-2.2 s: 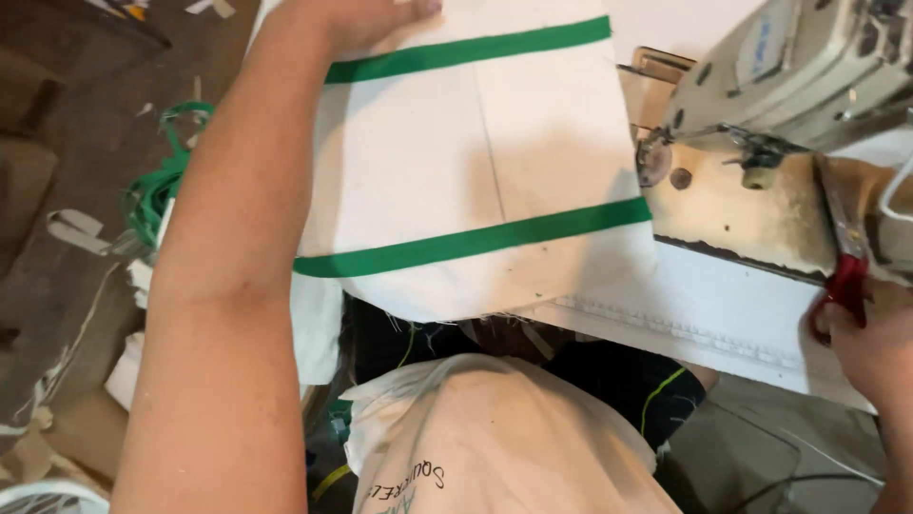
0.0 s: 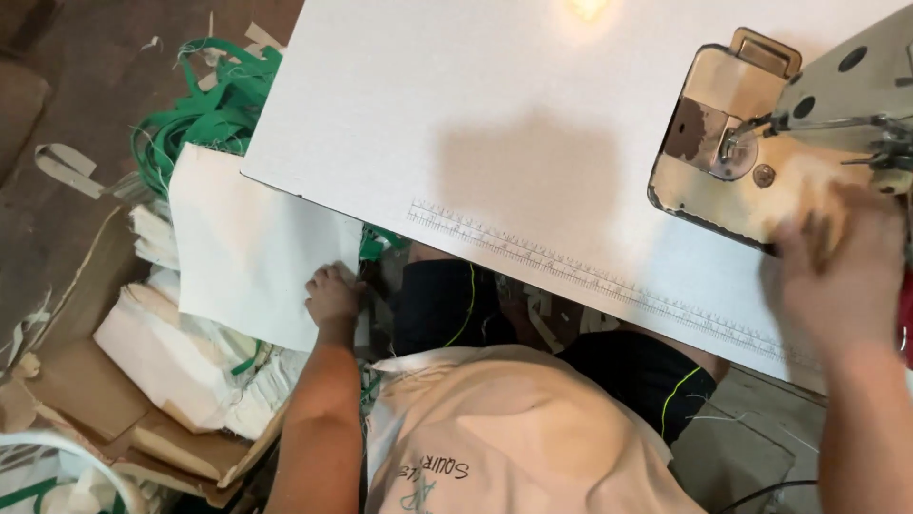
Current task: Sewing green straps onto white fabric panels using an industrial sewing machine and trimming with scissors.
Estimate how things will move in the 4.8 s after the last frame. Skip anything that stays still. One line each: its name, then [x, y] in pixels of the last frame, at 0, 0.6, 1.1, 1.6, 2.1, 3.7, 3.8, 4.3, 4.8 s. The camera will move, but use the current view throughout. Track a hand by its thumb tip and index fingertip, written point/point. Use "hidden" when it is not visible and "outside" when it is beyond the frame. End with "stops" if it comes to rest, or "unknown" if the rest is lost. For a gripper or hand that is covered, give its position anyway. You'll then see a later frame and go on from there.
large plain white fabric panel: [260, 246] [262, 256] [254, 261] [323, 210] [478, 95] hidden [549, 21] [533, 189] [547, 202]
left hand: [363, 282]/[327, 266] [339, 306]/[333, 302] [317, 303]/[315, 303] unknown
right hand: [782, 228]/[843, 189] [716, 269]/[748, 231] [716, 268]/[750, 231] [707, 273]/[739, 237] [695, 309]/[698, 274] outside outside [731, 391]/[729, 371] [706, 254]/[708, 246]

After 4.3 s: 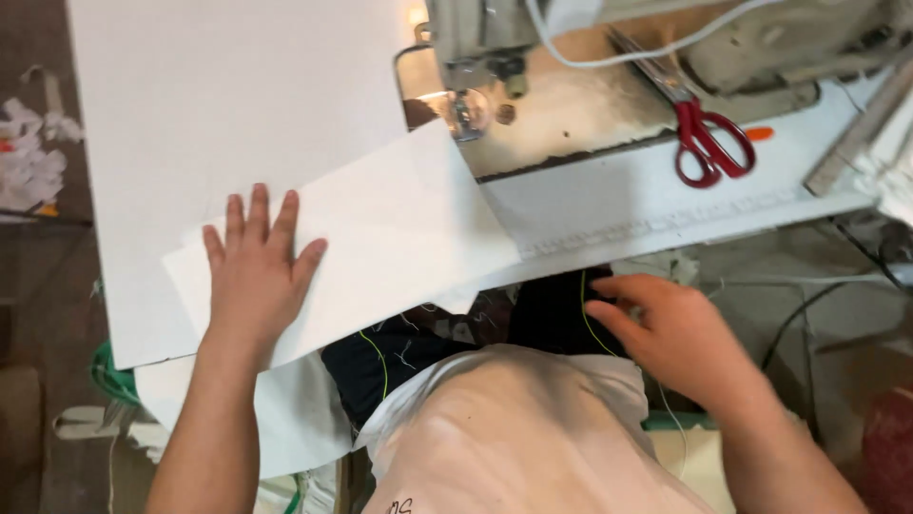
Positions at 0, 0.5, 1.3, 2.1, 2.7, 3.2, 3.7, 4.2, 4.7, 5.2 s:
large plain white fabric panel: [349, 243] [312, 263] [194, 313] [194, 333] [122, 341] [300, 268] [374, 259] [371, 274] [358, 272] [380, 298]
orange tailor's chalk: [758, 134] [758, 134] [758, 134] [758, 134] [758, 134] [758, 134] [758, 134] [595, 222] [523, 226] [675, 183]
left hand: [320, 237]/[289, 192] [356, 153]/[324, 101] [121, 259]/[112, 245] [33, 255]/[11, 252] outside [485, 204]/[486, 165] [535, 222]/[540, 213] [520, 218]/[528, 210] [518, 229]/[524, 227] [422, 202]/[382, 166]
right hand: [594, 306]/[598, 286] [459, 224]/[465, 214] [281, 153]/[307, 135] [346, 162]/[348, 144] [357, 238]/[353, 223] [483, 204]/[479, 196] [795, 151]/[798, 127] [605, 225]/[602, 210] [533, 223]/[532, 211] [812, 128]/[825, 112]

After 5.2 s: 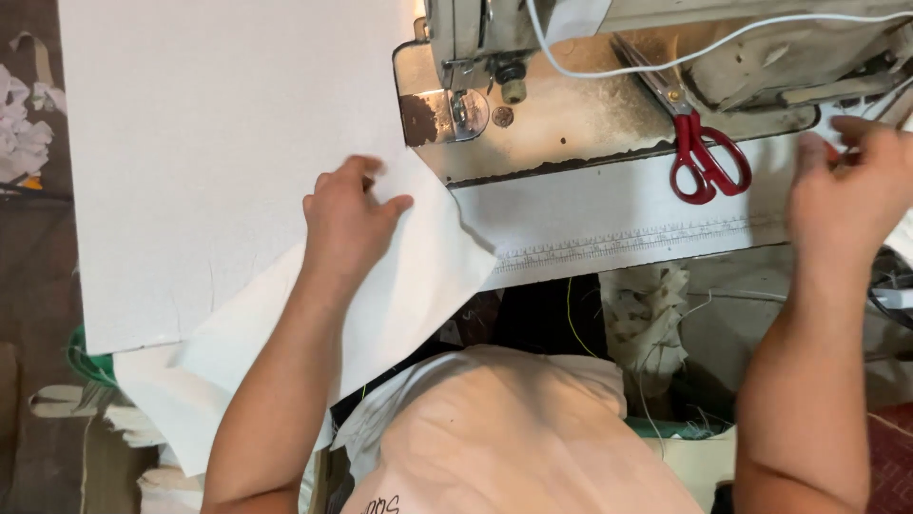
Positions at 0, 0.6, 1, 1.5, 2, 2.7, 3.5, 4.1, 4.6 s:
large plain white fabric panel: [364, 293] [523, 411] [418, 323] [367, 255] [397, 233] [402, 218] [305, 234] stops
orange tailor's chalk: [666, 192] [825, 156] stops
small white fabric pocket piece: hidden hidden hidden hidden hidden hidden outside [501, 221] [450, 335]
left hand: [412, 198]/[372, 158] [359, 350]/[394, 305] [263, 249]/[255, 231] [259, 205]/[241, 222] [375, 215]/[321, 158] [355, 201]/[278, 139] [481, 310]/[486, 267] [333, 219]/[353, 220] [371, 332]/[375, 341]
right hand: [801, 146]/[815, 131] [615, 274]/[616, 281] [593, 295]/[609, 243] [511, 214]/[517, 205] [521, 194]/[527, 155] [868, 164]/[878, 151] outside [743, 240]/[699, 228] [511, 314]/[514, 295]

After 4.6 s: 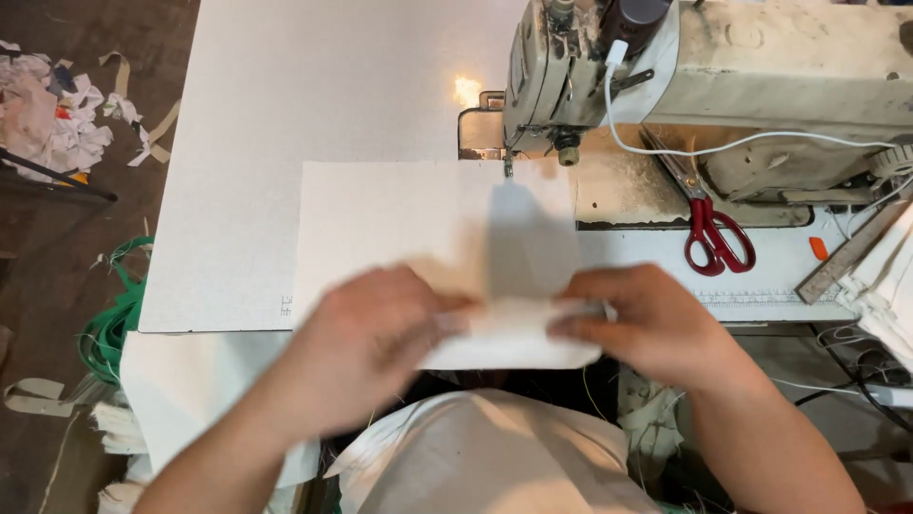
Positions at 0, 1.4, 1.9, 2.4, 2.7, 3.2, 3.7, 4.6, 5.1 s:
orange tailor's chalk: [819, 248] [819, 248] [819, 248] [819, 248] [819, 248] [813, 245] [677, 287] [827, 246] [819, 241]
small white fabric pocket piece: [506, 336] [495, 272] [513, 284] [504, 289] [535, 303] [565, 313] [552, 333] [542, 353] [476, 376]
left hand: [450, 316]/[456, 322] [506, 243]/[502, 226] [516, 243]/[515, 237] [476, 226]/[482, 217] [568, 281]/[566, 239] [588, 281]/[588, 283] [584, 294]/[582, 292] [538, 341]/[601, 330] [415, 352]/[412, 304]
right hand: [554, 330]/[556, 316] [517, 269]/[527, 236] [548, 284]/[556, 274] [579, 273]/[586, 262] [568, 283]/[570, 279] [811, 249]/[824, 249] [695, 287]/[699, 276] [799, 242]/[818, 222] [568, 321]/[542, 313]

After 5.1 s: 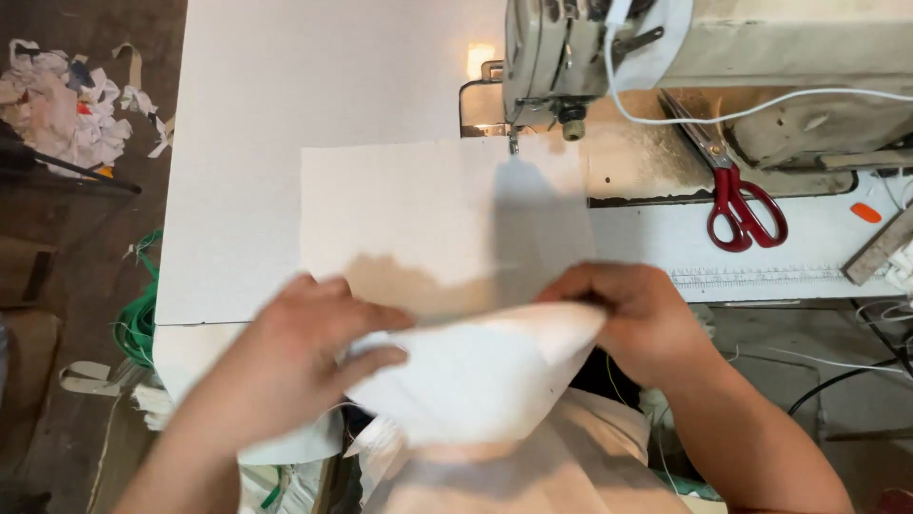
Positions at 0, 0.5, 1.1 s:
large plain white fabric panel: [442, 236] [458, 249] [470, 247]
small white fabric pocket piece: [471, 374] [459, 256] [468, 251]
left hand: [405, 351]/[401, 302] [419, 219]/[418, 198] [425, 198]/[424, 194]
right hand: [569, 313]/[542, 305] [531, 238]/[544, 204] [557, 206]/[564, 190]

